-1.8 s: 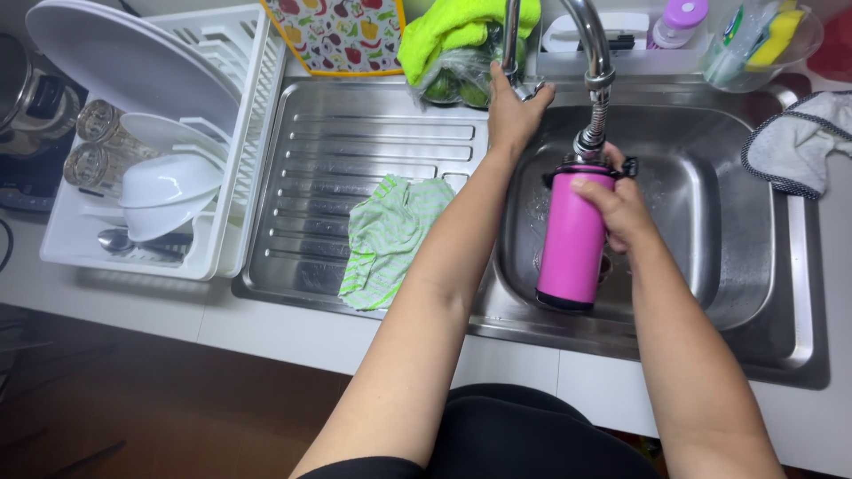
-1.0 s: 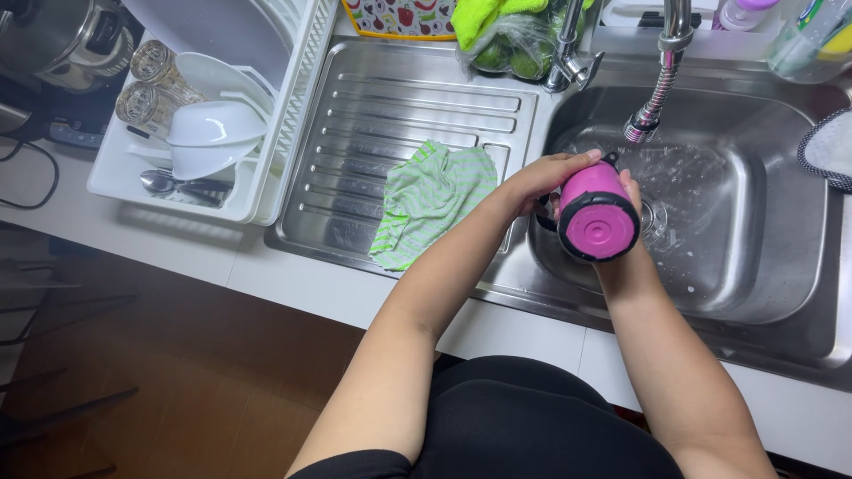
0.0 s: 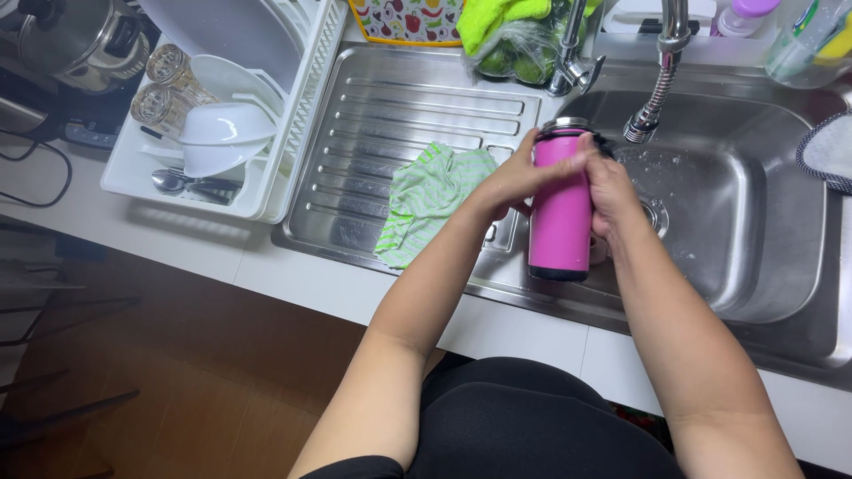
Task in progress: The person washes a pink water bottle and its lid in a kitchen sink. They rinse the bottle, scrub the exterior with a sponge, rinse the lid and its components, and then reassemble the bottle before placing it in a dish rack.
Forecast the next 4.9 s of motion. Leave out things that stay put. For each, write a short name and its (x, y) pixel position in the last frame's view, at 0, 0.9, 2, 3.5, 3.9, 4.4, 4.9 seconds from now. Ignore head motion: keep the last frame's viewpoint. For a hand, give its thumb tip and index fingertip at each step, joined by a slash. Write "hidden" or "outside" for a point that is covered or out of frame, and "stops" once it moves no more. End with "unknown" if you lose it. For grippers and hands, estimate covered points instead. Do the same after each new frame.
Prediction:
pink water bottle: (562, 202) (456, 45) (467, 60) stops
light pink bottle lid: (598, 247) (581, 237) (624, 184) (602, 167) (601, 165) (594, 165) (604, 167)
left hand: (582, 159)/(549, 133) (493, 52)/(415, 14) (610, 141)/(634, 160) (593, 82)/(582, 63) (602, 68)/(598, 63) (608, 61)/(602, 58) (613, 66)/(605, 66)
right hand: (593, 136)/(567, 150) (581, 258)/(578, 214) (661, 148)/(646, 142) (630, 158)/(622, 152) (610, 157)/(620, 136) (593, 170)/(610, 143) (600, 166)/(617, 145)

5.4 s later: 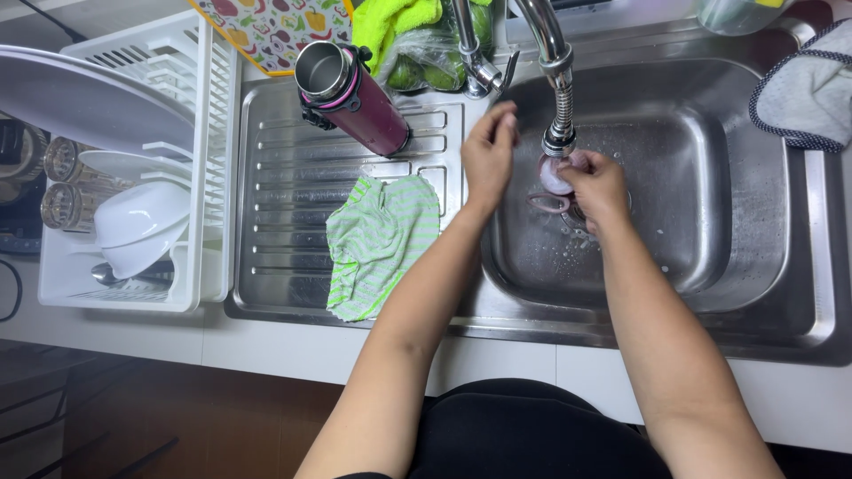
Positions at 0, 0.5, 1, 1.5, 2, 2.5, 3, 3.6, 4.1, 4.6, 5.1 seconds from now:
light pink bottle lid: (556, 180) (562, 187) (528, 143) (538, 146) (578, 167) (582, 177) (568, 171) (550, 163) (530, 163) stops
left hand: (511, 117)/(515, 107) (549, 148)/(562, 153) (591, 162)/(595, 143) (540, 137)/(539, 114) (553, 159)/(554, 147) (563, 177)/(571, 177) (551, 174)/(548, 153) (536, 178)/(534, 149) (512, 181)/(511, 150) (507, 182)/(506, 152) (506, 177)/(507, 156)
right hand: (560, 168)/(566, 156) (571, 160)/(563, 166) (566, 150)/(557, 145) (583, 145)/(580, 141) (617, 150)/(607, 149) (618, 163)/(607, 158) (601, 163)/(587, 159) (585, 161)/(571, 153) (563, 162)/(549, 155) (557, 164)/(550, 159) (558, 158)/(556, 160)

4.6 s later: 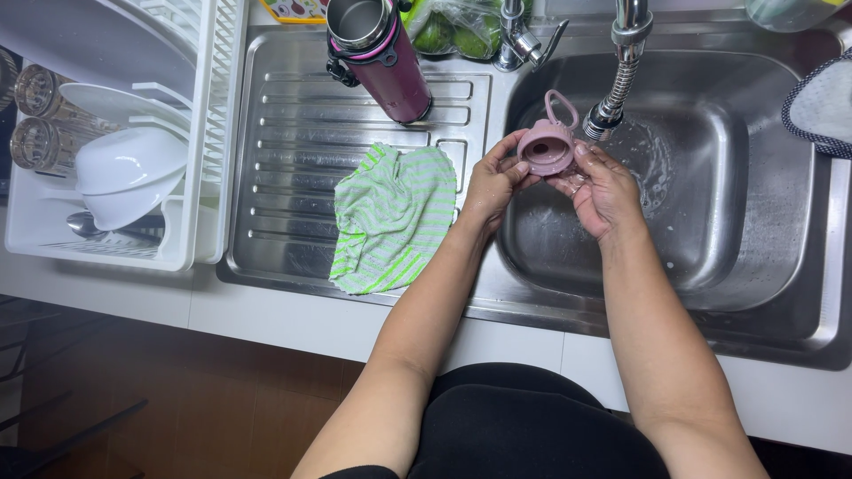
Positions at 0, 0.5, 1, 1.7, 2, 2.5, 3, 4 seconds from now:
light pink bottle lid: (547, 145) (548, 145) (553, 148) (582, 155) (612, 161) (658, 159) (663, 173) (640, 164)
left hand: (526, 163)/(528, 132) (527, 159)/(528, 136) (528, 153)/(535, 144) (568, 150)/(566, 144) (586, 158)/(593, 158) (653, 168)/(658, 150) (631, 166)/(636, 184) (606, 169)/(615, 183)
right hand: (583, 148)/(575, 142) (584, 142)/(581, 144) (589, 138)/(579, 147) (608, 152)/(591, 166) (642, 154)/(632, 169) (634, 194)/(660, 180) (705, 165)/(702, 180) (654, 163)/(664, 159)

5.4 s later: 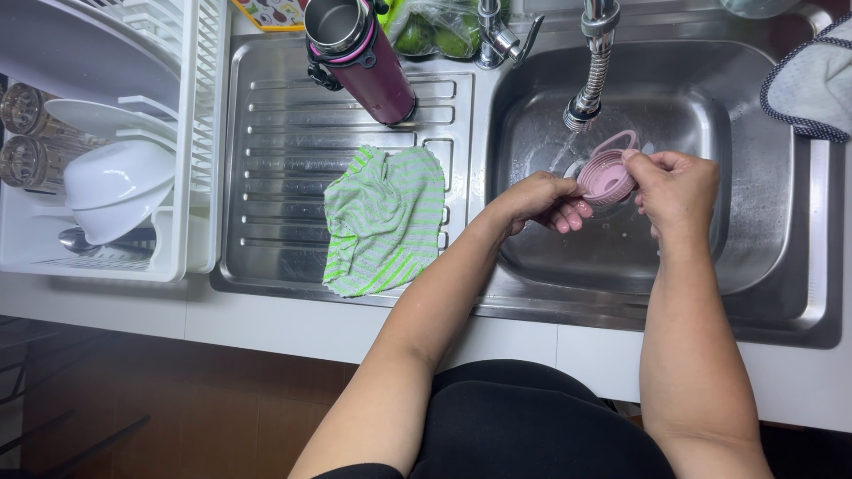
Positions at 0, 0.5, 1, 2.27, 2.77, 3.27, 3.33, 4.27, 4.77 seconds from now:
light pink bottle lid: (607, 176) (607, 178) (602, 169) (592, 132) (543, 121) (565, 165) (561, 165) (553, 158) (549, 165)
yellow and blue sponge: hidden hidden hidden outside (568, 170) (574, 199) (573, 204) (601, 187) (576, 173)
left hand: (580, 186)/(585, 211) (581, 186)/(582, 213) (574, 159)/(581, 205) (564, 97)/(610, 112) (551, 104)/(570, 110) (577, 152)/(590, 161) (573, 154)/(587, 160) (534, 133)/(577, 136) (531, 135)/(575, 143)
right hand: (628, 151)/(629, 168) (628, 152)/(631, 173) (625, 150)/(624, 154) (843, 41)/(835, 9) (535, 210)/(572, 149) (558, 201)/(564, 187) (566, 197)/(566, 185) (604, 171)/(604, 154) (574, 184)/(598, 138)

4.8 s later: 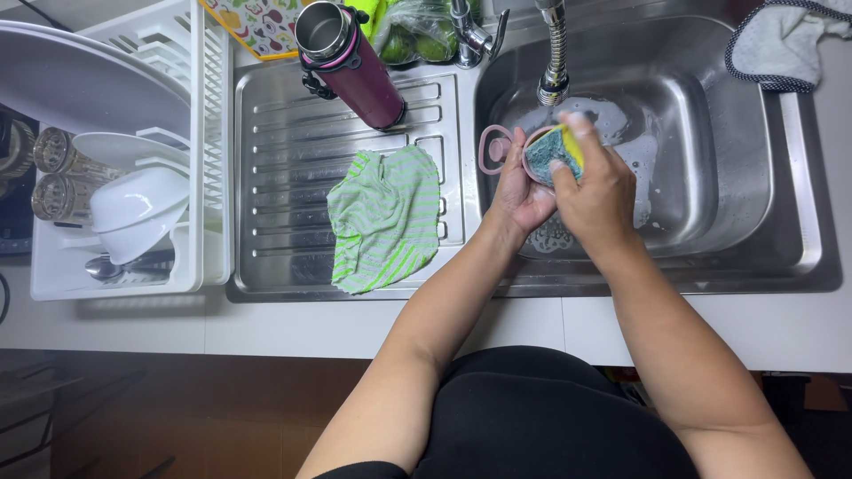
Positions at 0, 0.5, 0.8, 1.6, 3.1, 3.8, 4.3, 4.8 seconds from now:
light pink bottle lid: (535, 154) (541, 147) (544, 138) (539, 151) (541, 189) (550, 161) (539, 167) (529, 185)
yellow and blue sponge: (556, 152) (567, 139) (578, 136) (564, 159) (545, 163) (552, 205) (550, 205) (539, 171)
left hand: (516, 129)/(557, 130) (542, 124)/(581, 130) (538, 120)/(570, 116) (543, 124)/(569, 137) (529, 124)/(550, 164) (548, 148)/(552, 150) (523, 128)/(549, 144) (525, 143)/(538, 173)
right hand: (556, 163)/(573, 117) (556, 150)/(566, 132) (578, 127)/(603, 108) (552, 157)/(557, 138) (540, 177)/(537, 158) (552, 153)/(544, 156) (542, 185)/(541, 175) (546, 171)/(547, 158)

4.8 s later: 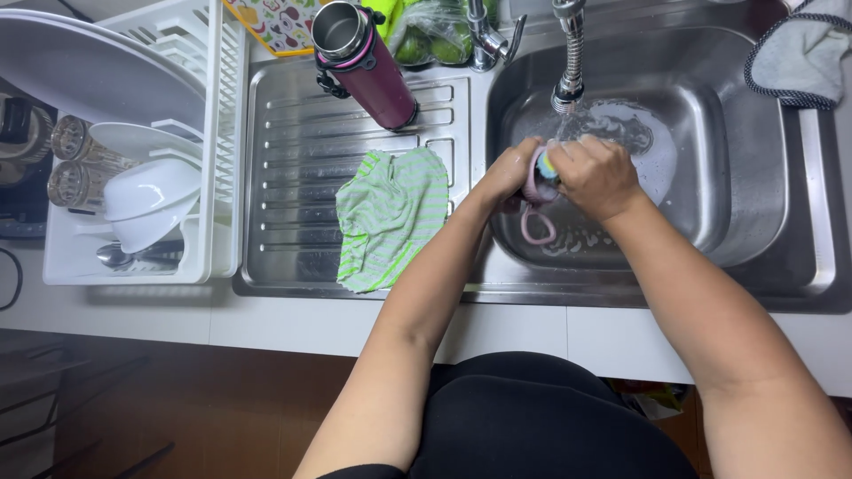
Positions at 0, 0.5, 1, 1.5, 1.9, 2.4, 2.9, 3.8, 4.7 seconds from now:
light pink bottle lid: (538, 180) (550, 152) (552, 163) (551, 137) (554, 148) (565, 166) (566, 168) (567, 153) (542, 147)
yellow and blue sponge: (549, 165) (580, 161) (556, 224) (552, 195) (578, 195) (617, 145) (595, 145) (621, 157) (571, 156)
left hand: (535, 136)/(547, 167) (559, 127)/(555, 142) (573, 156)/(563, 142) (586, 127)/(567, 147) (583, 139)/(577, 138) (549, 149)/(561, 146) (552, 138)/(569, 146) (546, 136)/(552, 144) (535, 128)/(537, 138)
right hand: (555, 165)/(557, 152) (559, 145)/(579, 127) (556, 191)/(564, 187) (536, 208)/(561, 164) (572, 184)/(564, 166) (602, 136)/(619, 124) (594, 162)/(593, 132) (611, 162)/(616, 146) (564, 159)/(562, 138)

